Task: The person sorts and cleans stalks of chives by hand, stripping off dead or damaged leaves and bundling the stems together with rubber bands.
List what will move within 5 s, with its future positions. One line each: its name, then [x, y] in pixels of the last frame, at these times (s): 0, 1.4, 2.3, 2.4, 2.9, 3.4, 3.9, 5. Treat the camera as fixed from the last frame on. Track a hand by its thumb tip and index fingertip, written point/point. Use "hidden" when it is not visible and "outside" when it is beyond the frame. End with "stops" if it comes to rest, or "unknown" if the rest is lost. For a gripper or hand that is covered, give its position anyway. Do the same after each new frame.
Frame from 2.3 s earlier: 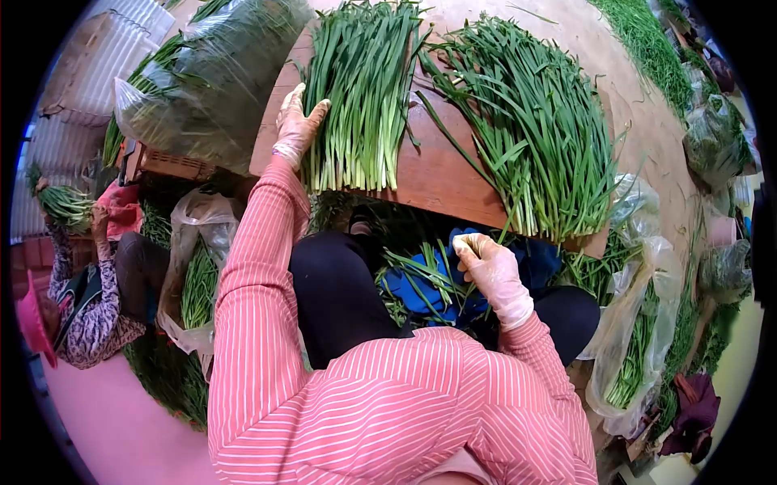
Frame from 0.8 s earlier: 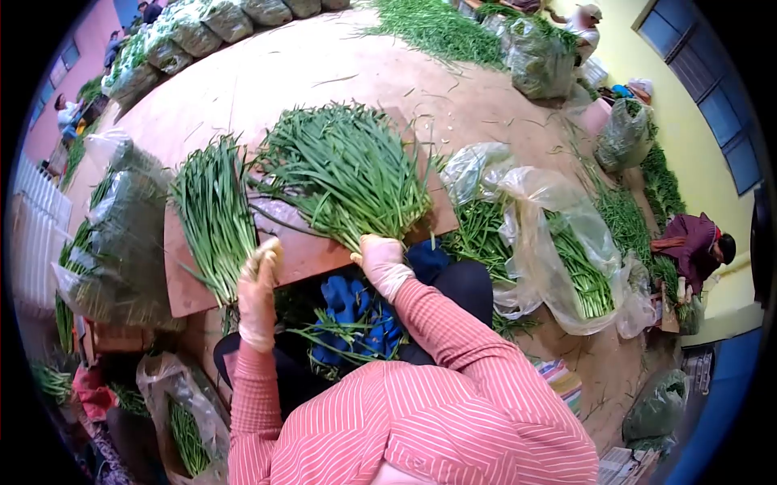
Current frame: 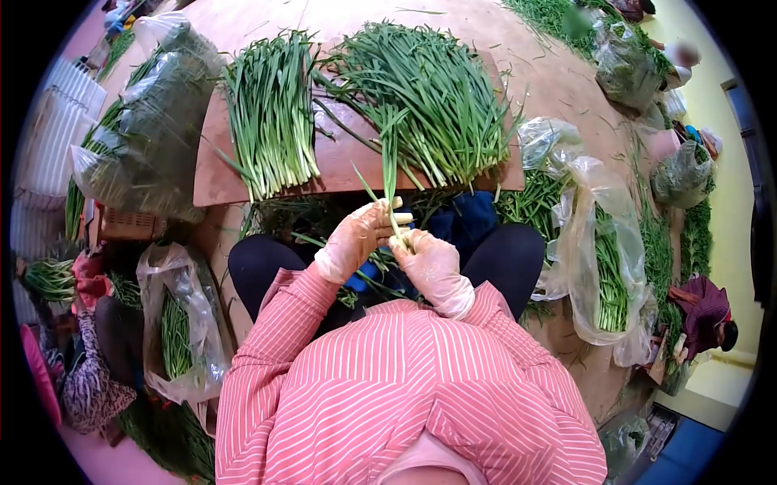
bunch of green chives: [390, 170] [368, 166] [335, 170] [340, 168] [347, 172] [367, 183] [242, 181] [312, 168]
left hand: [379, 202]/[400, 200] [376, 208]/[394, 209] [351, 189]/[371, 182] [356, 188]/[375, 180] [371, 202]/[389, 200] [376, 222]/[393, 223] [259, 243]/[283, 217] [340, 190]/[357, 184]
right hand: [393, 243]/[403, 245] [383, 229]/[387, 237] [432, 171]/[450, 175] [434, 172]/[451, 176] [404, 225]/[416, 235] [400, 251]/[404, 263] [412, 170]/[429, 170] [412, 204]/[424, 201]

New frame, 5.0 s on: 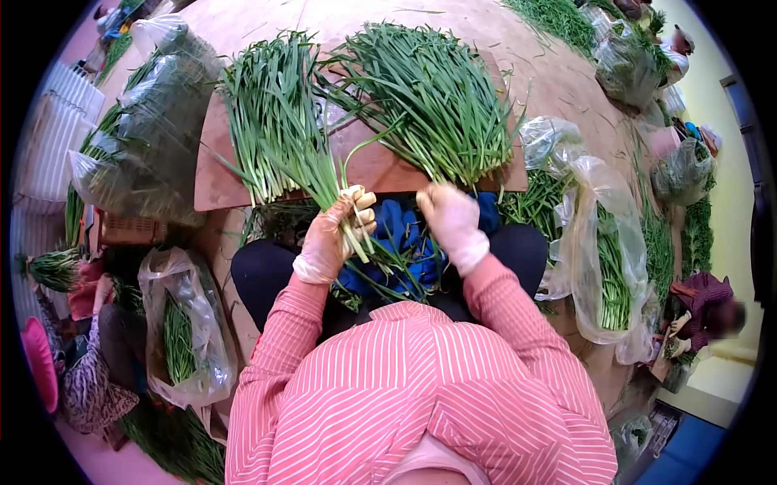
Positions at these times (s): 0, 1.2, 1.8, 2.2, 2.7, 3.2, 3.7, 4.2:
bunch of green chives: [316, 172] [364, 153] [365, 152] [373, 153] [301, 85] [319, 64] [346, 99] [331, 121]
left hand: [344, 194]/[361, 188] [381, 180]/[396, 182] [384, 183]/[398, 183] [386, 189]/[405, 191] [348, 109]/[360, 101] [366, 105]/[373, 102] [375, 116]/[390, 117] [356, 147]/[333, 138]
right hand: [416, 207]/[428, 204] [401, 228]/[408, 235] [389, 222]/[396, 235] [374, 230]/[377, 246] [404, 268]/[419, 278] [419, 186]/[426, 172] [368, 177]/[374, 173] [367, 208]/[366, 207]

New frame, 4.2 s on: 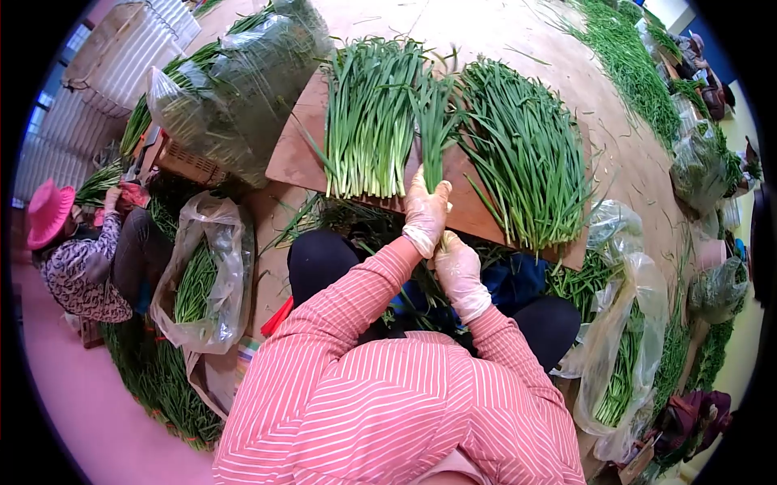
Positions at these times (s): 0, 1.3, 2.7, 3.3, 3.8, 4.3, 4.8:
few thin chive stalks: hidden hidden [454, 195] [452, 208] [441, 204] [414, 213] [412, 236]
left hand: [449, 181]/[429, 162] [327, 119]/[297, 124] [454, 218]/[469, 227] [471, 241]/[475, 245] [456, 220]/[467, 226] [432, 218]/[442, 236] [430, 255]/[439, 271]
right hand: [437, 240]/[435, 238] [424, 207]/[431, 201] [456, 269]/[449, 278] [471, 260]/[463, 271] [469, 274]/[468, 292] [439, 291]/[438, 304] [443, 282]/[433, 292]

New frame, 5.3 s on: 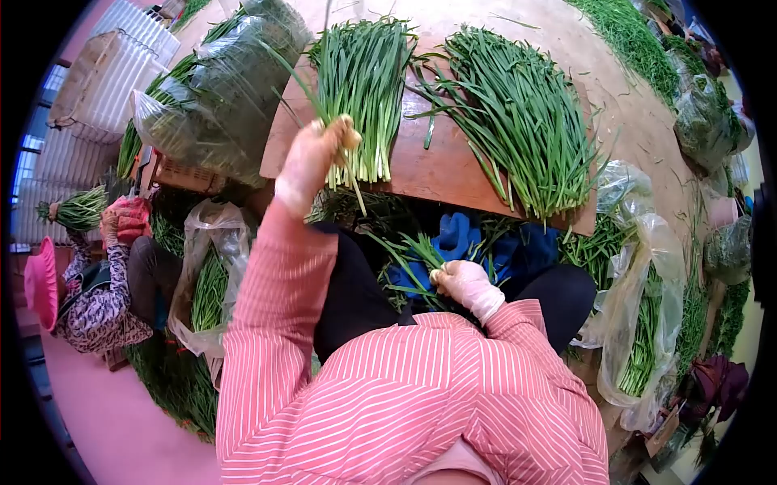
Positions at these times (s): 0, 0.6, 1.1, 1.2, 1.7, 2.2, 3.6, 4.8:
thick bunch of green chives: hidden hidden [532, 149] [532, 148] [490, 146] [480, 155] [419, 157] [492, 75]
left hand: [345, 119]/[353, 136] [352, 114]/[329, 101] [467, 167]/[461, 154] [478, 171]/[475, 164] [481, 155]/[498, 163] [450, 154]/[483, 164] [404, 266]/[435, 241] [537, 116]/[512, 99]
right hand: [435, 272]/[441, 282] [567, 191]/[594, 181] [543, 179]/[601, 169] [545, 177]/[596, 167] [533, 188]/[545, 168] [535, 197]/[555, 181] [470, 210]/[486, 155] [471, 105]/[480, 69]

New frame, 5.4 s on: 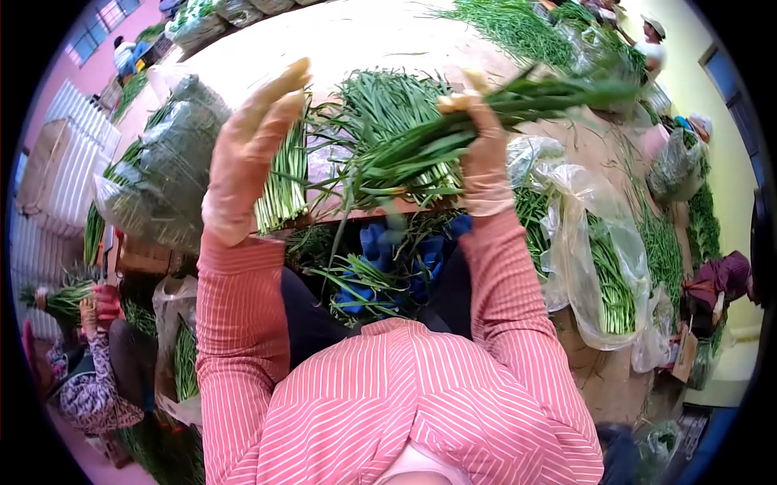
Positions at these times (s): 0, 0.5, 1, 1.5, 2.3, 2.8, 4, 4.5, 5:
thick bunch of green chives: [449, 131] [474, 185] [441, 213] [503, 229] [466, 215] [430, 203] [513, 185] [492, 190] [448, 202]
left hand: [295, 97]/[302, 70] [275, 213]/[282, 199] [360, 224]/[368, 202] [292, 253]/[288, 241] [408, 309]/[405, 243] [353, 255]/[357, 236] [255, 240]/[281, 239] [316, 251]/[307, 224] [369, 255]/[373, 239]
right hand: [467, 97]/[461, 80] [549, 132]/[530, 112] [528, 129]/[524, 155] [613, 168]/[601, 198] [546, 131]/[539, 149] [506, 118]/[480, 99] [610, 132]/[603, 152] [583, 123]/[578, 142] [533, 113]/[506, 94]

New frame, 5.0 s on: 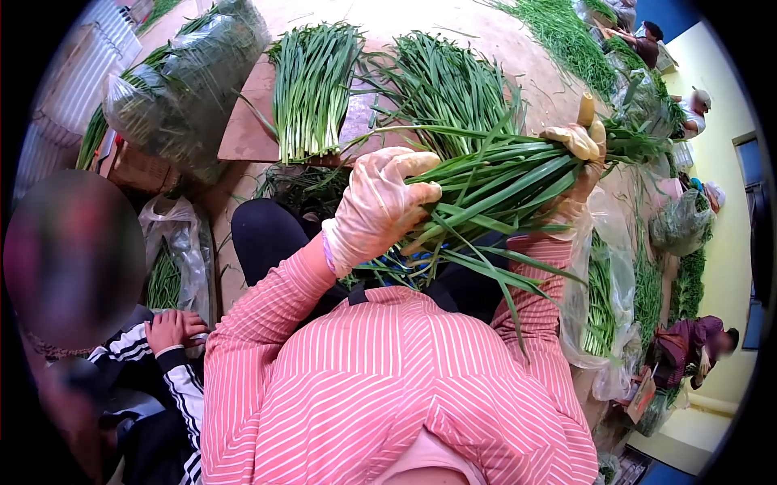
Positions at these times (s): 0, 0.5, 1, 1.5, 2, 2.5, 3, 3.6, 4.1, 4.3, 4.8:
thick bunch of green chives: [516, 179] [490, 184] [524, 156] [464, 157] [382, 159] [330, 145] [312, 145] [297, 139] [284, 135] [286, 135] [293, 141]
left hand: [421, 209]/[435, 194] [381, 216]/[391, 203] [332, 238]/[328, 233] [413, 165]/[426, 93] [391, 158]/[412, 155] [315, 125]/[335, 112] [284, 124]/[323, 104] [280, 118]/[294, 100] [267, 118]/[280, 107] [271, 118]/[289, 109] [273, 120]/[290, 111]
right hand: [604, 130]/[589, 104] [601, 120]/[585, 89] [619, 109]/[605, 78] [517, 55]/[460, 30] [331, 81]/[334, 105] [381, 170]/[374, 143] [360, 182]/[355, 178] [362, 217]/[360, 210] [386, 208]/[390, 204] [368, 196]/[376, 191] [373, 188]/[380, 182]

